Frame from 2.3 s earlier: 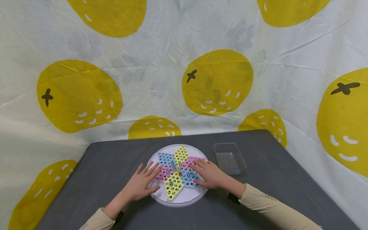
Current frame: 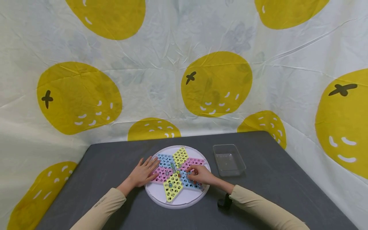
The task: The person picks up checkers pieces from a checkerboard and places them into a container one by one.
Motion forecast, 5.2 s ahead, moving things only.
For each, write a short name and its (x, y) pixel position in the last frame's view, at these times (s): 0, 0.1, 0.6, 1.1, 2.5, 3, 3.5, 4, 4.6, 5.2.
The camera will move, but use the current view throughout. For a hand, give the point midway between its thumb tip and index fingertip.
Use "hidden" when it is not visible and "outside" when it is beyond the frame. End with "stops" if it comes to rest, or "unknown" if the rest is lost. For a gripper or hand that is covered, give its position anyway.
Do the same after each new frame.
blue glass marble: (188, 175) (188, 175) (188, 176) (188, 176) (188, 175) (190, 175) (194, 174) (199, 170) (206, 165) (213, 161)
right hand: (191, 177) (191, 177) (191, 180) (191, 179) (192, 178) (194, 178) (197, 176) (203, 172) (209, 168) (218, 163)

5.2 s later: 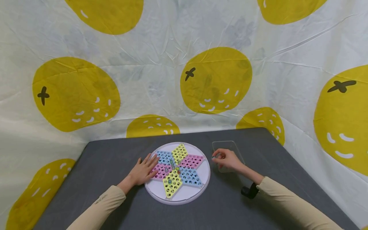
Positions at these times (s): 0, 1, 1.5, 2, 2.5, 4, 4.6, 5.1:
blue glass marble: (213, 158) (223, 151) (225, 150) (224, 167) stops
right hand: (217, 160) (228, 152) (231, 151) (231, 150) (231, 150) (221, 155) (212, 158) (205, 161)

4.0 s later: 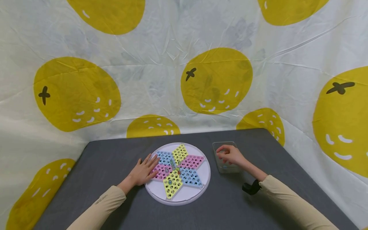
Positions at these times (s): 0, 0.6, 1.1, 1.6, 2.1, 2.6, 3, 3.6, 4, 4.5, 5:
right hand: (221, 155) (213, 159) (205, 161) (201, 164) (194, 168) (188, 171) (185, 173) stops

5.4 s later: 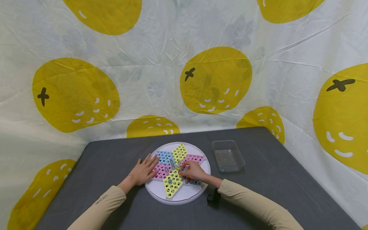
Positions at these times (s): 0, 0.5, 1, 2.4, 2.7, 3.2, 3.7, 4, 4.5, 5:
orange glass marble: (179, 171) (181, 171) (184, 171) (197, 168) (202, 166) (210, 161) (215, 157) (219, 155) (224, 152) (226, 149)
right hand: (183, 174) (184, 174) (188, 173) (202, 171) (207, 169) (214, 164) (220, 160) (225, 156) (229, 152) (232, 149)

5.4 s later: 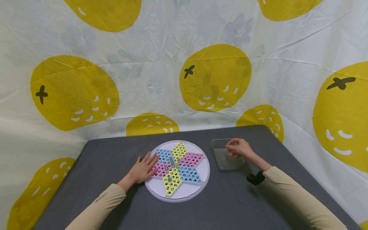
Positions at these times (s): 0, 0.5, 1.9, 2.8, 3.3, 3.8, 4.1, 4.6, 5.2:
orange glass marble: (226, 147) hidden hidden hidden hidden (225, 161) stops
right hand: (231, 147) (230, 147) (225, 151) (212, 155) (203, 155) (195, 156) (190, 157) (184, 159) (182, 160)

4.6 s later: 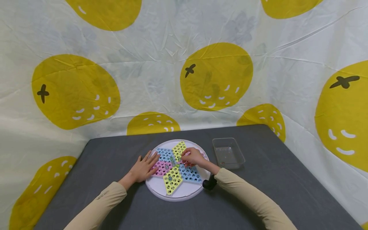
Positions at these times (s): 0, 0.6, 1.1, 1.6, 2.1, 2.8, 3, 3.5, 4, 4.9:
green glass marble: (178, 161) (178, 161) (178, 160) (179, 160) (178, 159) (180, 159) (181, 159) (186, 159) (191, 158) (207, 154)
right hand: (185, 159) (183, 160) (182, 160) (182, 161) (182, 161) (184, 161) (185, 161) (189, 161) (196, 161) (212, 156)

